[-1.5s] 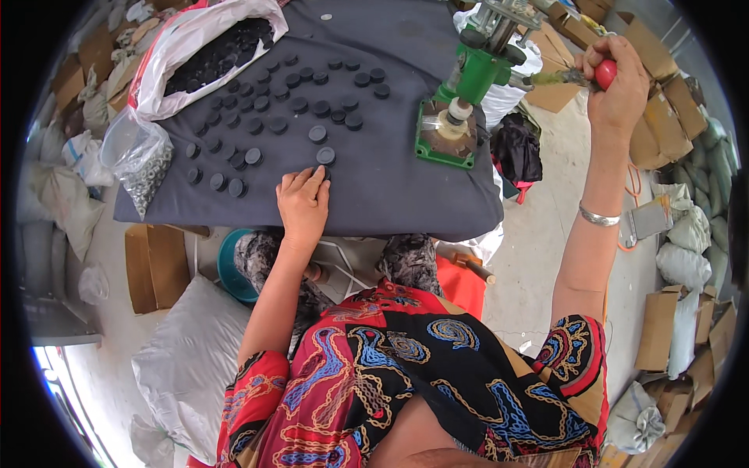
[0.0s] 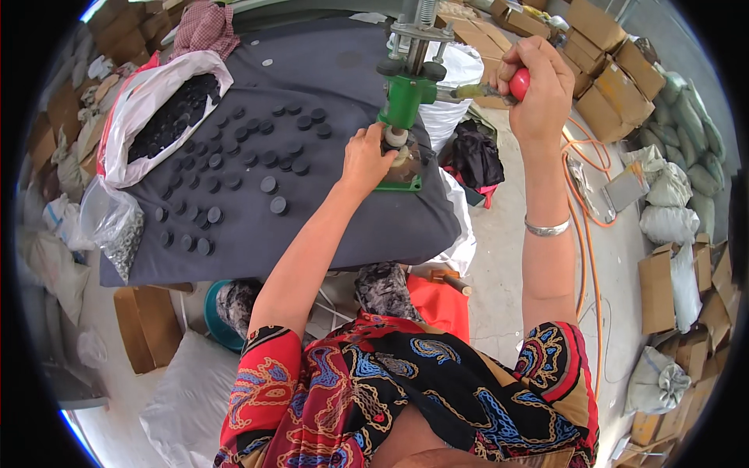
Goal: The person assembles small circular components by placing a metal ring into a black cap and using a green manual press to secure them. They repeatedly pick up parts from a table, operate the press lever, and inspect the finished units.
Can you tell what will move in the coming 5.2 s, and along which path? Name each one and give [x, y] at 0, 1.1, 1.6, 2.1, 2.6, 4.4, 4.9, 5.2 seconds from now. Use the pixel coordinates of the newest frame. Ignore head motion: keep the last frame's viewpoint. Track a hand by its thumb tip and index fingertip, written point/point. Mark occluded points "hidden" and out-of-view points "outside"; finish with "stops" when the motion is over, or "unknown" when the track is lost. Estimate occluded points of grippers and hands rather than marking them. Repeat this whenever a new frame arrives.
press lever with red knob: [520, 83] [495, 174] [516, 94] [517, 66] [499, 5] [515, 8] stops
black cap with metal ring: [385, 140] [359, 161] [384, 142] [372, 148] [348, 202] [326, 252] [315, 246] [296, 248]
left hand: [393, 153]/[384, 126] [365, 166]/[363, 146] [393, 151]/[382, 123] [380, 159]/[366, 134] [339, 206]/[344, 166] [308, 236]/[337, 239] [302, 234]/[326, 232] [286, 232]/[302, 238]
right hand: [523, 43]/[508, 59] [508, 137]/[494, 149] [521, 55]/[504, 72] [519, 27]/[502, 41] outside [366, 219]/[344, 221] [359, 217]/[343, 212] [355, 219]/[349, 221]

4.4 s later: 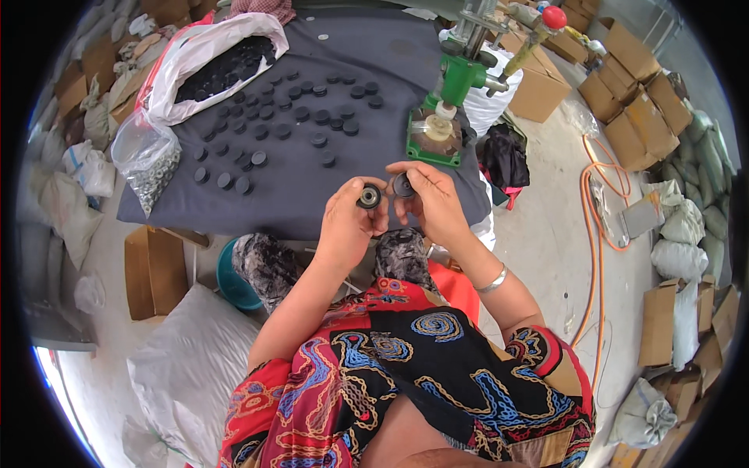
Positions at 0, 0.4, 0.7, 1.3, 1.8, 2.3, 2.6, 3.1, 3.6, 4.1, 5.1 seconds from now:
black cap with metal ring: [369, 195] [357, 192] [336, 196] [251, 226] [250, 227] [264, 237] [257, 238] [257, 240] [259, 238] [259, 238] [275, 230]
round black cap: [403, 185] [398, 183] [398, 189] [340, 177] [275, 133] [245, 82] hidden hidden hidden hidden hidden
left hand: [356, 178]/[381, 186] [346, 180]/[369, 181] [329, 179]/[343, 187] [242, 207]/[250, 215] [245, 211]/[254, 217] [268, 218]/[275, 227] [259, 224]/[269, 231] [259, 225]/[270, 233] [261, 224]/[271, 230] [260, 225]/[271, 231] [276, 216]/[278, 214]
right hand: [411, 170]/[390, 171] [403, 171]/[387, 167] [397, 176]/[391, 177] [335, 167]/[331, 170] [279, 126]/[270, 127] [248, 79]/[242, 78] [238, 64]/[235, 58] [210, 94]/[209, 91] [215, 81]/[211, 77] [219, 85]/[219, 80] [325, 150]/[321, 132]

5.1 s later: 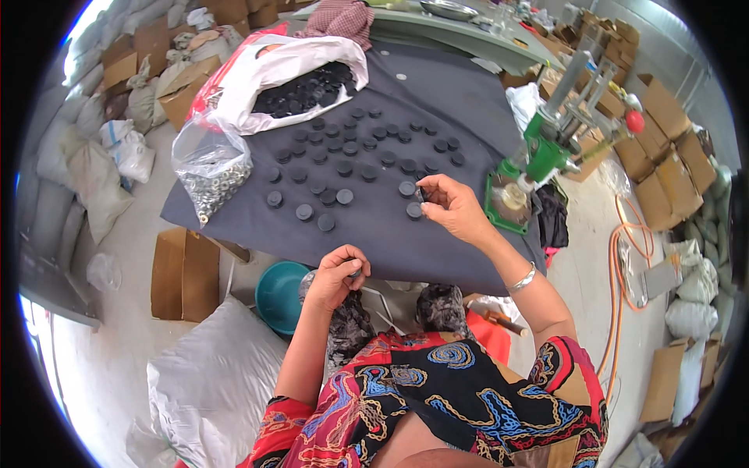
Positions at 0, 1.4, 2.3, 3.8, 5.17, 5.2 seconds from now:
black cap with metal ring: [355, 274] hidden hidden [383, 224] stops
left hand: [358, 260]/[359, 258] [344, 285]/[354, 287] [348, 282]/[357, 282] [379, 220]/[389, 205] [374, 235]/[370, 211] [378, 237]/[374, 212]
right hand: [421, 206]/[417, 187] [344, 79]/[341, 72] [342, 82]/[339, 77] [465, 262]/[463, 244] [435, 217]/[435, 200] [450, 214]/[450, 199]

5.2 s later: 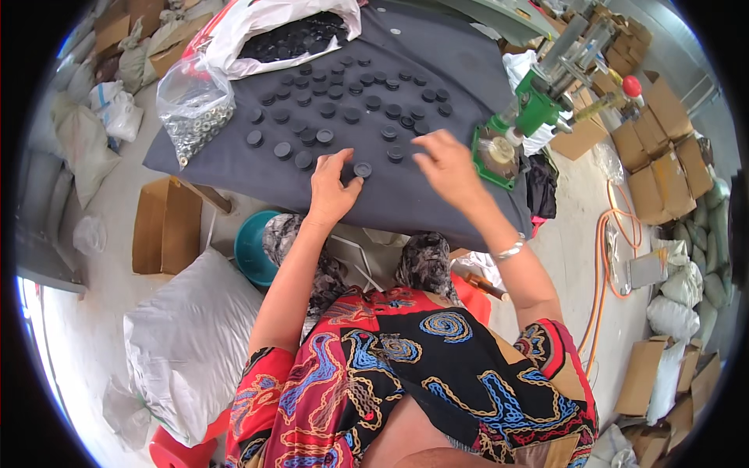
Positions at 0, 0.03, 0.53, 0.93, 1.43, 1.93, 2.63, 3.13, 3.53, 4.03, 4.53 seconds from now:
press lever with red knob: [632, 87] [632, 87] [632, 87] [623, 83] [617, 153] [568, 206] [627, 96] [628, 120] [570, 205] [614, 155] [628, 101]
black cap with metal ring: [363, 170] [364, 169] [401, 155] [489, 147] [490, 144] hidden hidden hidden hidden hidden hidden
round black cap: [396, 153] [396, 153] [396, 153] [396, 153] [396, 153] [429, 150] [472, 147] [495, 144] hidden hidden hidden
round black cap: [389, 133] [389, 133] [389, 133] [389, 133] [389, 133] [389, 133] [389, 133] [389, 133] [389, 133] [381, 132] [490, 147]
left hand: [354, 177]/[352, 152] [358, 179]/[356, 153] [412, 171]/[409, 139] [489, 157]/[488, 128] [495, 152]/[493, 123] [418, 154]/[412, 128] [470, 159]/[471, 126] [495, 154]/[493, 119] [490, 155]/[486, 121] [382, 141]/[372, 116] [485, 158]/[486, 123]
right hand: [418, 159]/[420, 143] [434, 157]/[435, 142] [644, 104]/[645, 94] [621, 60]/[609, 56] [620, 131]/[615, 113] [572, 192]/[569, 180] [633, 78]/[618, 65] [636, 102]/[620, 87] [574, 197]/[569, 181] [621, 135]/[608, 117] [636, 83]/[617, 69]

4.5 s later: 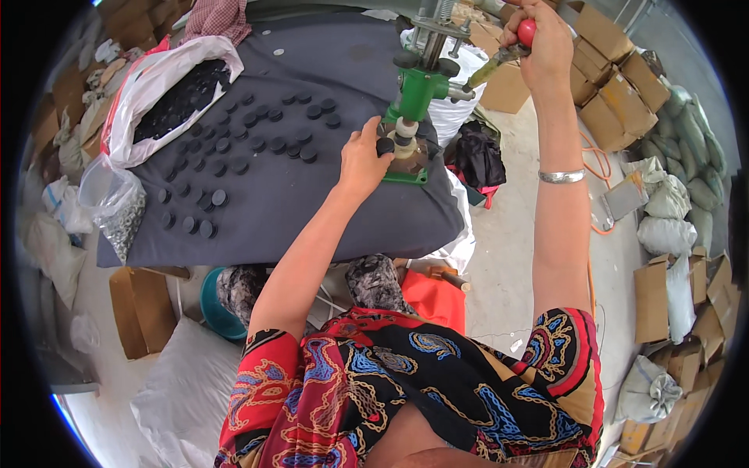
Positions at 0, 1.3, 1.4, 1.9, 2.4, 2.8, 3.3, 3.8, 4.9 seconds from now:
press lever with red knob: [527, 32] [521, 132] [534, 85] [529, 42] [532, 81] [474, 199] [525, 117] [542, 61] [548, 61]
round black cap: [308, 153] hidden hidden [387, 140] [395, 135] hidden hidden hidden hidden
round black cap: [294, 149] [294, 149] [294, 149] [294, 149] [294, 149] [294, 149] hidden hidden [164, 196]
left hand: [389, 157]/[377, 118] [328, 174]/[328, 160] [333, 177]/[332, 164] [391, 151]/[382, 116] [406, 144]/[384, 107] [352, 146]/[346, 116] [308, 165]/[306, 151] [312, 167]/[313, 157] [174, 211]/[170, 206]
right hand: [535, 7]/outside [530, 107]/[508, 87] [540, 60]/[515, 43] [535, 19]/[514, 11] [540, 56]/[515, 40] [480, 185]/[470, 175] [531, 87]/[507, 75] [544, 35]/[517, 22] [549, 36]/[526, 24]

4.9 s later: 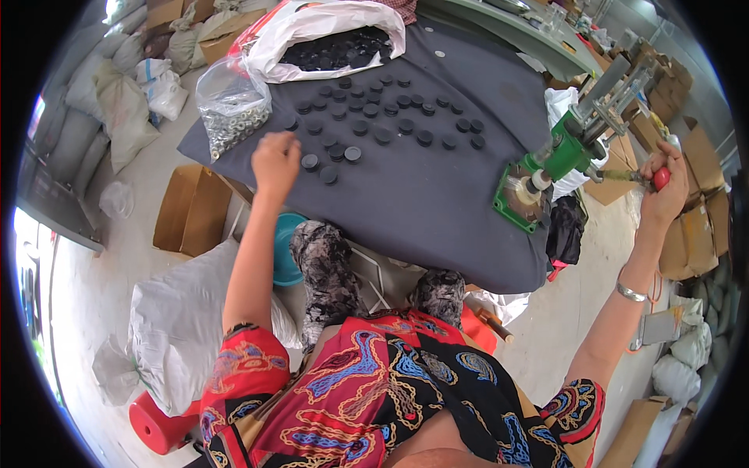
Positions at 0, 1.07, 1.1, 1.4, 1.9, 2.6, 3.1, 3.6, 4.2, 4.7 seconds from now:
press lever with red knob: [661, 178] [654, 160] [656, 158] [657, 152] [654, 171] [615, 236] [617, 234] [653, 166] [662, 126] [665, 137]
round black cap: [291, 125] [259, 149] stops
round black cap: [329, 174] [357, 184] [376, 183] [507, 182] [520, 179] hidden hidden hidden hidden hidden
left hand: [295, 144]/[293, 137] [359, 189]/[360, 173] [374, 190]/[375, 174] [502, 192]/[507, 168] [521, 192]/[524, 163] [483, 171]/[488, 154] [506, 188]/[510, 169] [522, 192]/[521, 158] [502, 214]/[502, 162] [461, 214]/[465, 196]
right hand: [669, 158]/[657, 141] [666, 144]/[653, 127] [665, 139]/[651, 123] [667, 136]/[654, 127] [666, 154]/[651, 136] [630, 224]/[620, 209] [630, 221]/[621, 207] [663, 150]/[651, 135] [662, 111]/[677, 107] [467, 229]/[459, 214]

